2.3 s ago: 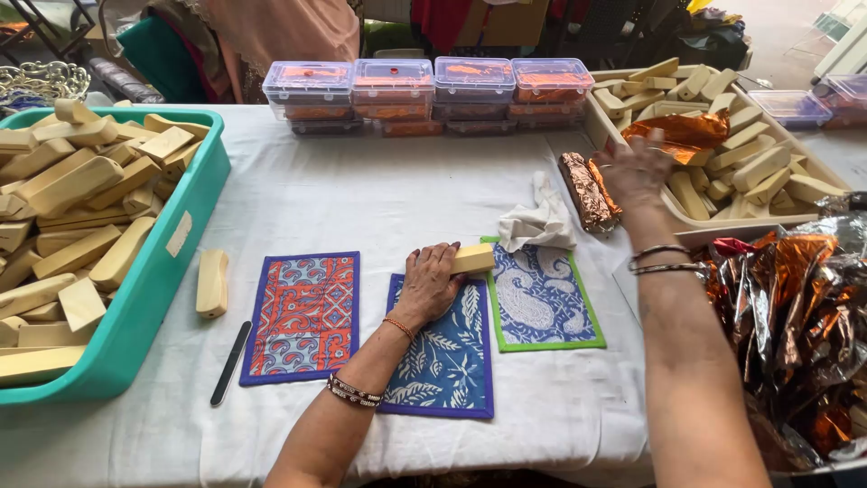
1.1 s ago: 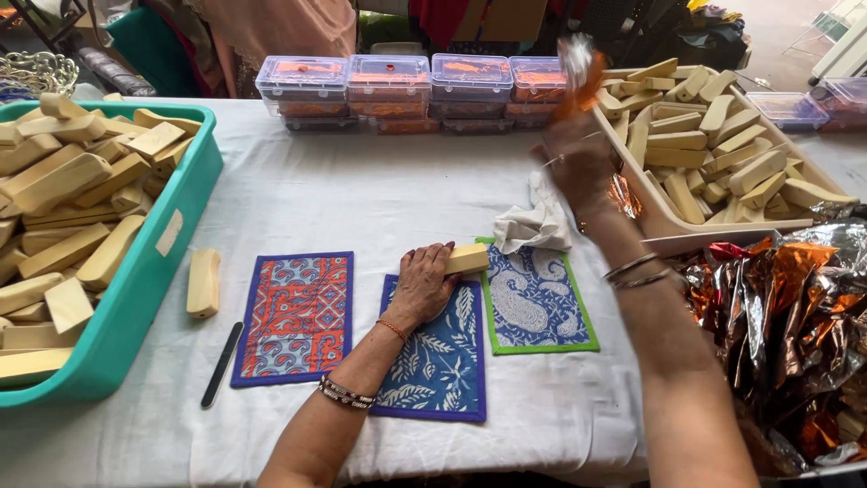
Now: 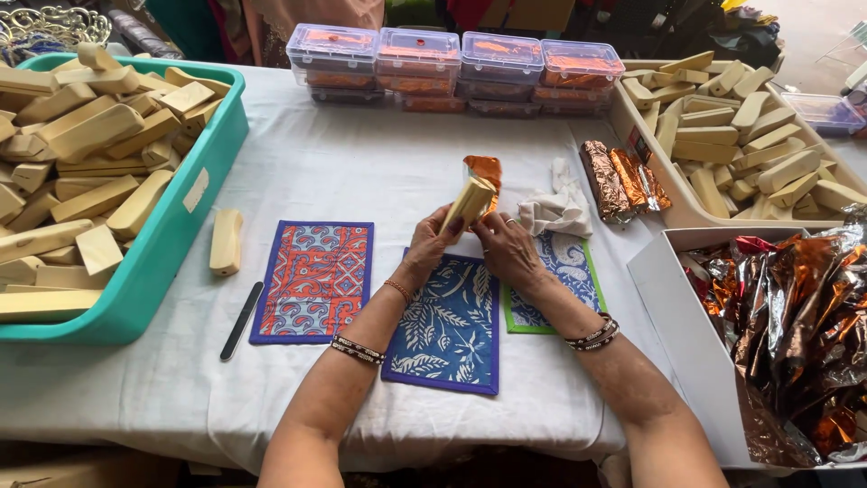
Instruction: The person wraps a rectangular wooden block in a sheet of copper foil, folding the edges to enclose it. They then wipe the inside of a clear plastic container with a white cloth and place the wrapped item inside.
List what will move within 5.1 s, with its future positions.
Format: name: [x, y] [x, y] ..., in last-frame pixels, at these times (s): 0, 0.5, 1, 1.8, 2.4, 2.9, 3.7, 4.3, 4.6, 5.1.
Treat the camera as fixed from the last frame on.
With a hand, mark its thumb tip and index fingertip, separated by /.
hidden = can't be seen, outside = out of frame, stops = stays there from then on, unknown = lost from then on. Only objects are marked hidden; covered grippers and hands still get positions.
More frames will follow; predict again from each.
rectangular wooden block: [469, 205] [440, 199] [489, 247] [480, 238] [474, 236] [472, 235] [513, 199] [489, 213] [509, 211] [482, 217]
copper foil sheet: [482, 180] [443, 188] [469, 198] [445, 191] [459, 187] [435, 193] [458, 197] [467, 205] [481, 220] [480, 202]
white cloth: [557, 209] [557, 209] [579, 209] stops
left hand: [460, 217]/[467, 206] [447, 210]/[437, 197] [484, 266]/[481, 234] [472, 254]/[469, 222] [470, 247]/[455, 213] [447, 220]/[421, 207] [453, 217]/[460, 210] [498, 273]/[494, 258] [470, 248]/[463, 242] [456, 215]/[429, 194]
right hand: [491, 239]/[470, 216] [474, 241]/[476, 215] [521, 203]/[526, 192] [475, 255]/[489, 201] [478, 255]/[480, 210] [475, 253]/[481, 215] [507, 208]/[528, 194] [491, 225]/[509, 202] [503, 223]/[523, 209] [483, 232]/[497, 207]

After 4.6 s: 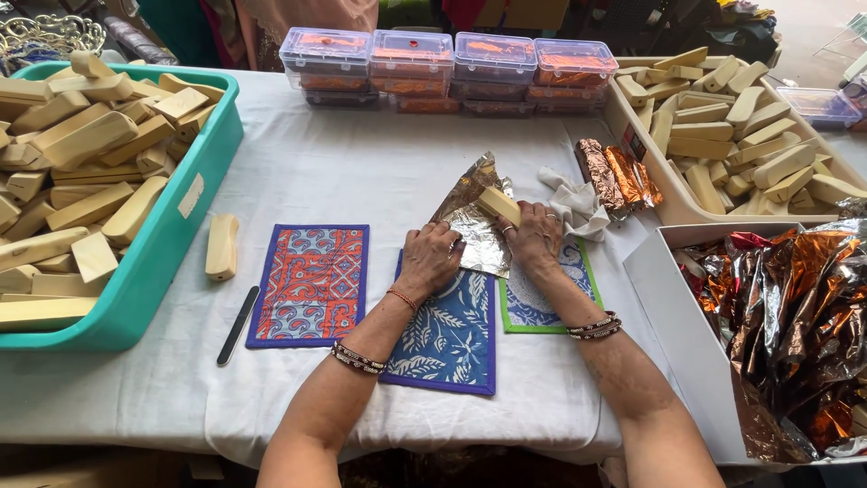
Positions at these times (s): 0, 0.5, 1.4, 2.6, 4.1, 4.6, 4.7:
rectangular wooden block: [503, 207] [476, 214] [483, 210] [467, 230] [467, 225] [482, 222] [477, 227]
copper foil sheet: [474, 217] [473, 199] [480, 198] [478, 198] stops
left hand: [464, 246]/[458, 240] [449, 213]/[423, 192] [479, 259]/[469, 237] [471, 265]/[480, 252] [445, 236]/[443, 208] [446, 242]/[442, 207] [446, 243]/[440, 204]
right hand: [497, 220]/[517, 206] [478, 230]/[490, 204] [481, 224]/[497, 199] [472, 244]/[474, 215] [478, 238]/[477, 215] [488, 230]/[487, 210] [487, 233]/[485, 216]

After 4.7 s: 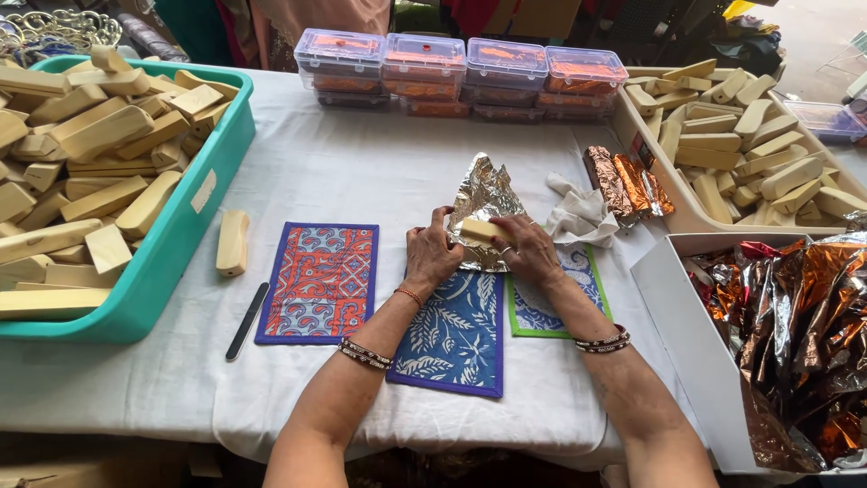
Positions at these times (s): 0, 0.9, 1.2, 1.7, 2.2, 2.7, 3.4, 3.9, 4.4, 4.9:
copper foil sheet: [484, 207] [485, 203] [486, 202] [484, 207] [481, 211] [488, 215] [485, 215] [484, 221] [480, 223] [473, 223]
left hand: [454, 246]/[449, 207] [472, 255]/[481, 241] [469, 248]/[471, 240] [471, 233]/[465, 230] [470, 241]/[476, 228] [473, 257]/[476, 222] [467, 250]/[473, 219] [475, 233]/[472, 220] [457, 219]/[437, 189] [443, 221]/[429, 194]
right hand: [495, 238]/[494, 220] [485, 241]/[486, 225] [479, 259]/[487, 225] [492, 237]/[488, 231] [493, 228]/[494, 227] [518, 221]/[516, 213] [485, 252]/[492, 221] [488, 246]/[490, 223] [489, 249]/[487, 225] [481, 264]/[485, 225]

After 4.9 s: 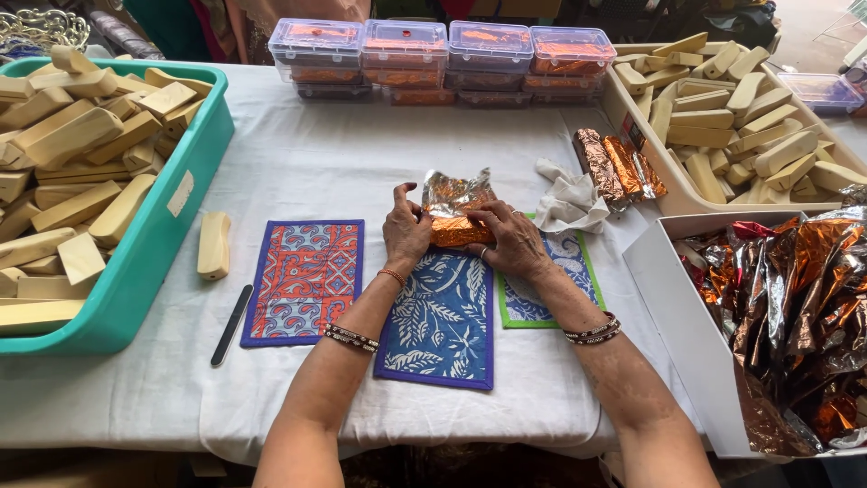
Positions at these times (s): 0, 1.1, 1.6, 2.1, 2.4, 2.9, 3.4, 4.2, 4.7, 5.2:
copper foil sheet: [458, 214] [465, 213] [466, 220] [465, 222] [465, 220] [462, 221] [462, 235] [461, 225] stops
left hand: [428, 213]/[412, 186] [457, 239]/[457, 213] [464, 231]/[448, 228] [460, 221]/[449, 216] [463, 230]/[450, 220] [454, 231]/[449, 215] [452, 225]/[444, 224] [443, 234]/[445, 214] [450, 234]/[442, 215] [446, 227]/[438, 218]
right hand: [468, 255]/[470, 215] [477, 228]/[482, 215] [479, 219]/[488, 215] [488, 219]/[486, 211] [476, 232]/[479, 210] [481, 227]/[481, 211] [477, 222]/[484, 220] [485, 243]/[480, 211] [490, 230]/[488, 210] [491, 222]/[488, 211]

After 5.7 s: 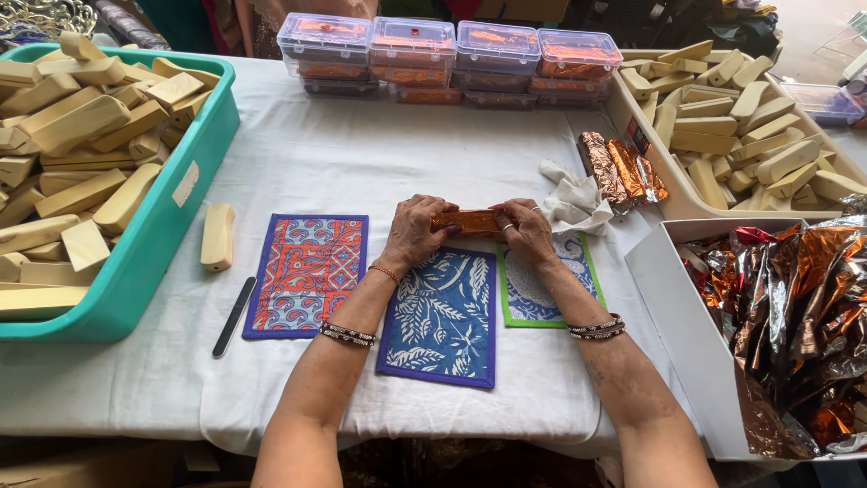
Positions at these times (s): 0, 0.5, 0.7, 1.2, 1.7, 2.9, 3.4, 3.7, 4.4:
copper foil sheet: [469, 221] [477, 223] [475, 221] [468, 223] [466, 220] [463, 215] [543, 163] [622, 152] [623, 165]
white cloth: [576, 202] [576, 202] [576, 202] [576, 202] [576, 202] [576, 202] [576, 202] [576, 202] [544, 192]
left hand: [456, 230]/[455, 211] [454, 228]/[456, 211] [450, 229]/[456, 212] [451, 229]/[454, 212] [452, 222]/[450, 208] [449, 218]/[447, 208] [455, 238]/[456, 228] stops
right hand: [500, 214]/[494, 211] [538, 191]/[537, 193] [498, 207]/[517, 181] [498, 221]/[496, 217] [487, 234]/[491, 216] [479, 238]/[473, 211] [547, 188]/[559, 165] [617, 176]/[637, 163] [589, 179]/[611, 169]

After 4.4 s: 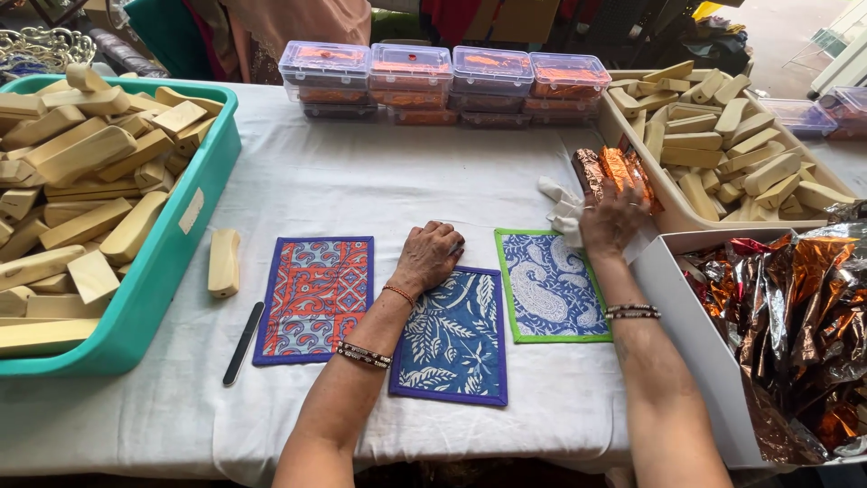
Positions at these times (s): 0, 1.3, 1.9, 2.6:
white cloth: [566, 211] [491, 252] [518, 220] [506, 243]
right hand: [591, 192]/[612, 182] [482, 257]/[482, 235] [498, 258]/[472, 234] [484, 258]/[480, 236]

